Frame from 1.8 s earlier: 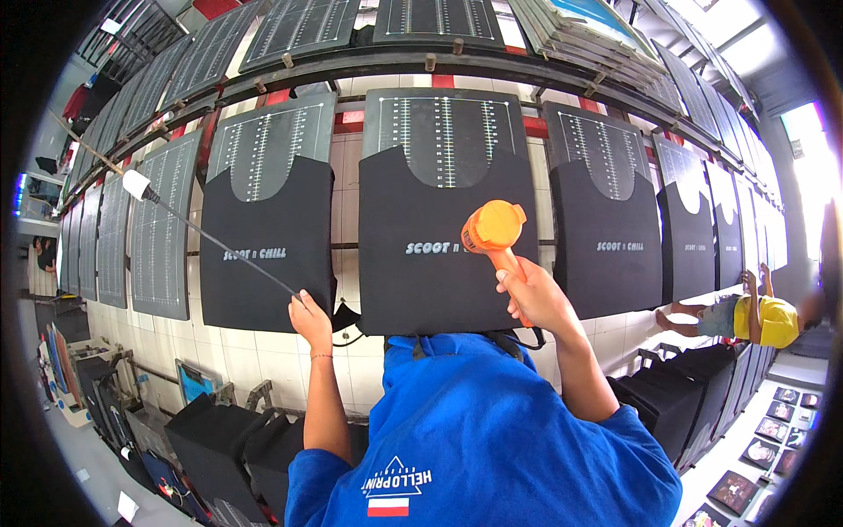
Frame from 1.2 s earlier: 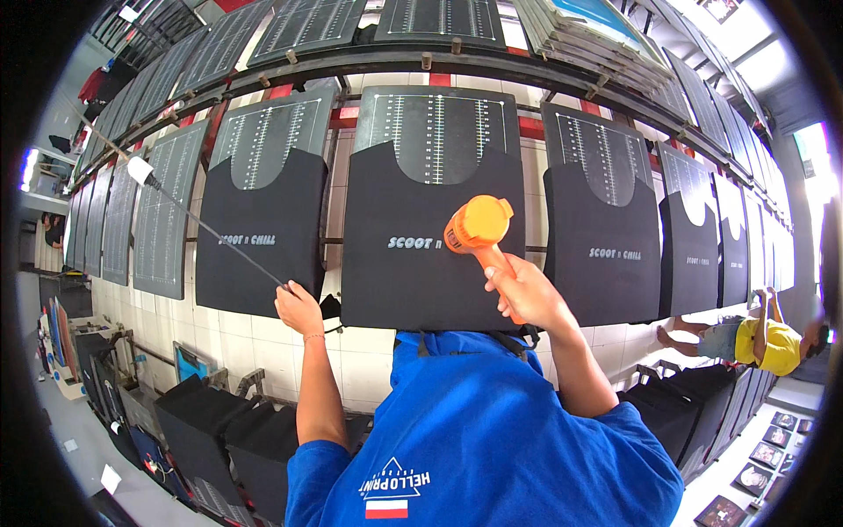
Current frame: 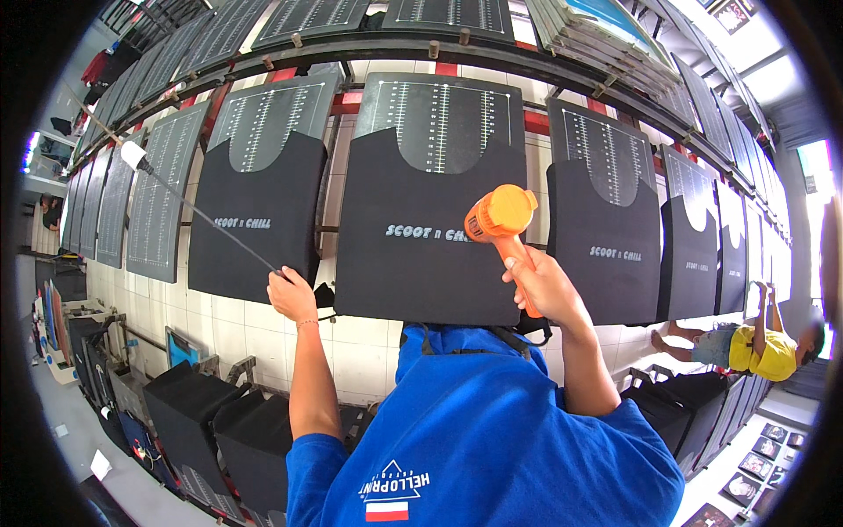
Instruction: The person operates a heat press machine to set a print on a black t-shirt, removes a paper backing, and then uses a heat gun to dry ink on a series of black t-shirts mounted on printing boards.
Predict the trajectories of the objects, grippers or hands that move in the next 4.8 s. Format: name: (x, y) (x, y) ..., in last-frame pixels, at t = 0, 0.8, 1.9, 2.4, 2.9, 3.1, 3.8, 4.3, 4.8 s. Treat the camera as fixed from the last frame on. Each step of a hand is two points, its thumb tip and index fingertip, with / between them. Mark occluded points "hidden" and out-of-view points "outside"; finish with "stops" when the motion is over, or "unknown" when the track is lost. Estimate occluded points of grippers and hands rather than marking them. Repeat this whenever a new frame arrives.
orange heat gun: (503, 224) (512, 227) (640, 245) (639, 243) (637, 245) (636, 246) (644, 249) (653, 250) (659, 251)
black power cord with white plug: (208, 219) (209, 218) (298, 289) (465, 260) (403, 226) (408, 212) (404, 221) (410, 217) (407, 225)
left hand: (285, 267)/(283, 276) (284, 268)/(284, 278) (410, 332)/(424, 342) (572, 324)/(569, 337) (491, 286)/(486, 299) (491, 286)/(486, 298) (488, 285)/(483, 296) (486, 286)/(481, 297) (482, 285)/(474, 296)
right hand: (509, 260)/(507, 266) (515, 264)/(512, 267) (647, 272)/(638, 279) (648, 270)/(638, 275) (645, 273)/(636, 277) (645, 275)/(636, 281) (651, 277)/(643, 281) (657, 277)/(649, 283) (662, 279)/(653, 285)

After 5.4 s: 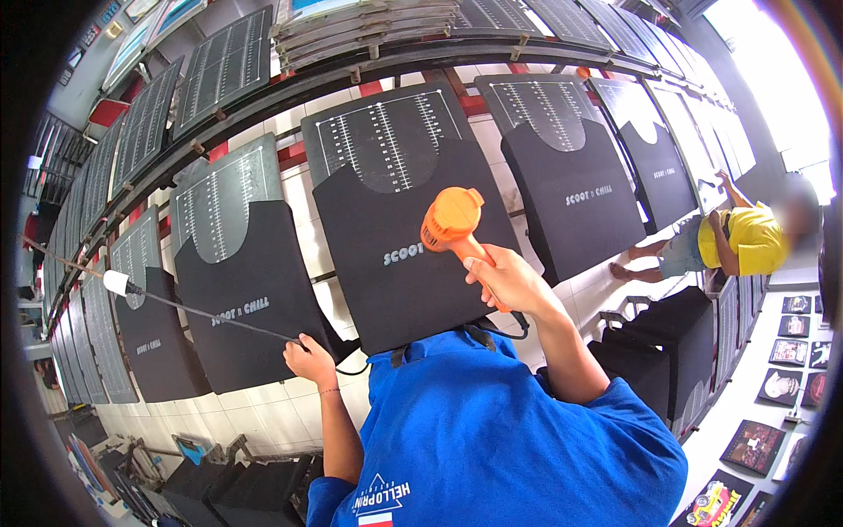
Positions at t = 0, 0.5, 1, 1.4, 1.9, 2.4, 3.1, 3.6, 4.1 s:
orange heat gun: (456, 229) (462, 229) (472, 225) (480, 224) (492, 218) (501, 216) (505, 221) (401, 244) (607, 186)
black power cord with white plug: (215, 318) (215, 305) (215, 318) (216, 310) (214, 315) (214, 309) (215, 310) (210, 326) (300, 348)
left hand: (302, 335)/(304, 346) (303, 335)/(307, 346) (304, 335)/(308, 346) (304, 335)/(308, 346) (304, 334)/(307, 346) (303, 335)/(307, 346) (302, 335)/(305, 347) (296, 348)/(310, 357) (413, 343)/(425, 353)
right hand: (467, 262)/(472, 270) (473, 263)/(477, 271) (483, 257)/(484, 263) (491, 254)/(491, 261) (501, 251)/(500, 259) (507, 249)/(505, 256) (512, 253)/(511, 261) (428, 278)/(434, 280) (620, 209)/(612, 219)

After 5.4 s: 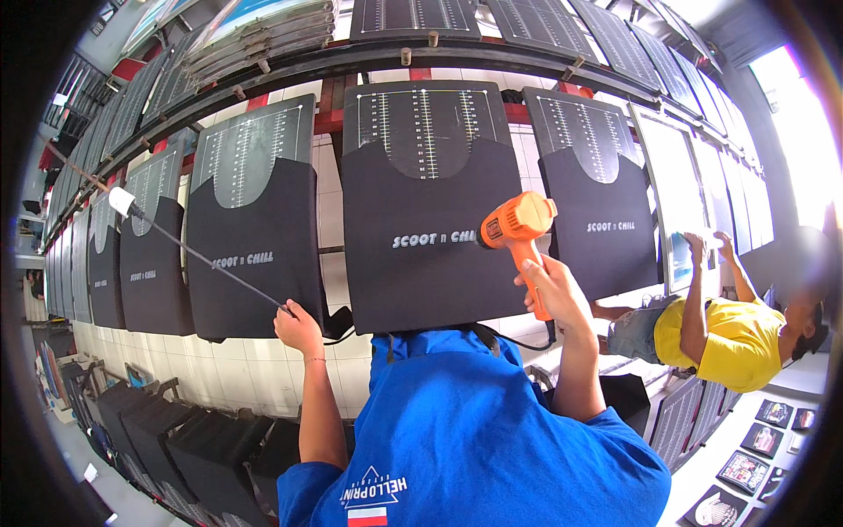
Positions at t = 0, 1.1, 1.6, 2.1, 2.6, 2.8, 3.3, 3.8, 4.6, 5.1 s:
orange heat gun: (519, 229) (490, 229) (477, 229) (464, 228) (450, 228) (445, 228) (430, 228) (416, 227) (411, 230) (420, 228)
right hand: (527, 260)/(521, 268) (501, 261)/(498, 269) (485, 264)/(484, 269) (474, 263)/(474, 270) (461, 264)/(462, 268) (456, 263)/(458, 269) (445, 260)/(447, 268) (434, 261)/(436, 267) (429, 265)/(431, 269) (433, 266)/(438, 274)

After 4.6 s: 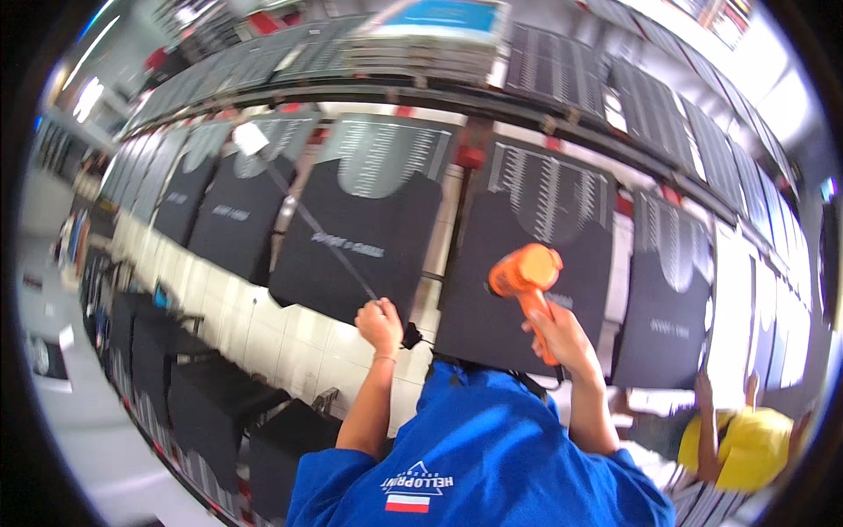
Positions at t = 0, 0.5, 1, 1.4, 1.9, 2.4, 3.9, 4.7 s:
orange heat gun: (528, 279) (536, 280) (581, 296) (601, 308) (597, 308) (597, 306) (577, 304) (524, 282)
right hand: (533, 312)/(530, 317) (537, 314)/(535, 323) (576, 327)/(572, 334) (597, 333)/(588, 339) (592, 333)/(583, 338) (588, 330)/(580, 334) (572, 332)/(565, 334) (523, 325)/(521, 314)

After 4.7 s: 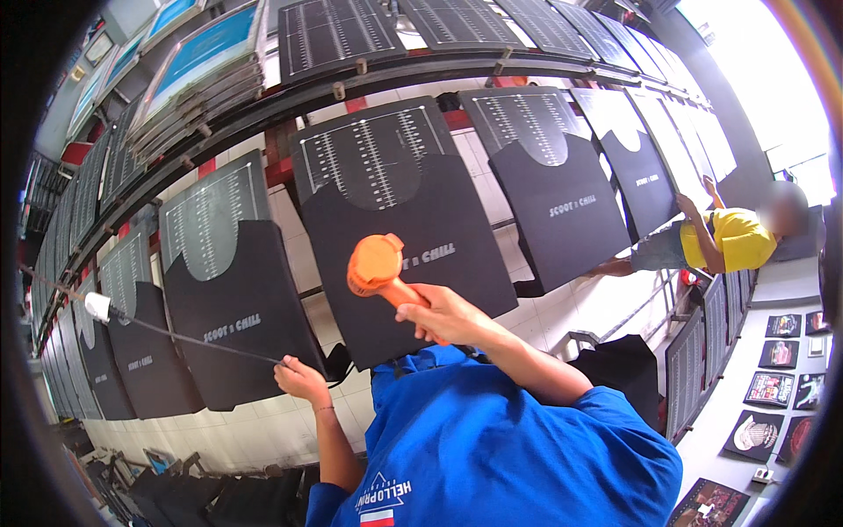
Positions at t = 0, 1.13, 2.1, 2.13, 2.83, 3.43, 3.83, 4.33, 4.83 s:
orange heat gun: (379, 270) (629, 181) (628, 184) (628, 184) (622, 183) (614, 187) (608, 188) (605, 187) (598, 189)
black power cord with white plug: (195, 341) (359, 316) (341, 288) (342, 288) (339, 287) (345, 293) (346, 285) stops
left hand: (286, 356)/(292, 366) (454, 313)/(463, 325) (438, 298)/(431, 308) stops
right hand: (403, 313)/(400, 299) (645, 207)/(639, 214) (644, 212)/(640, 219) (645, 211)/(641, 219) (639, 212)/(636, 220) (634, 216)/(629, 222) (630, 219)/(623, 223) (627, 218)/(622, 223) (620, 223)/(614, 227)

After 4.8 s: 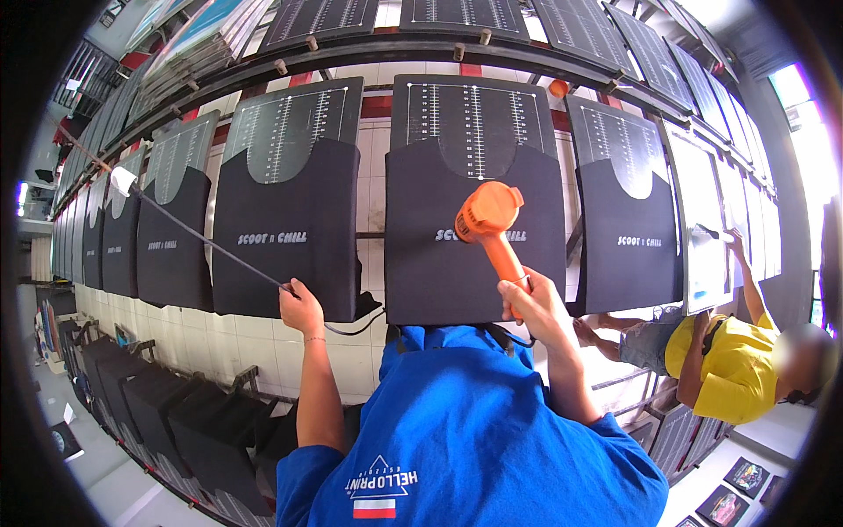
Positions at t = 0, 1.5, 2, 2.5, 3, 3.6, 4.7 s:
orange heat gun: (490, 223) (466, 223) (489, 221) (506, 223) (531, 223) (542, 231) (560, 233)
right hand: (500, 282)/(502, 284) (482, 283)/(484, 279) (502, 281)/(503, 280) (523, 282)/(522, 281) (539, 278)/(541, 283) (553, 282)/(553, 289) (544, 283)/(543, 289)

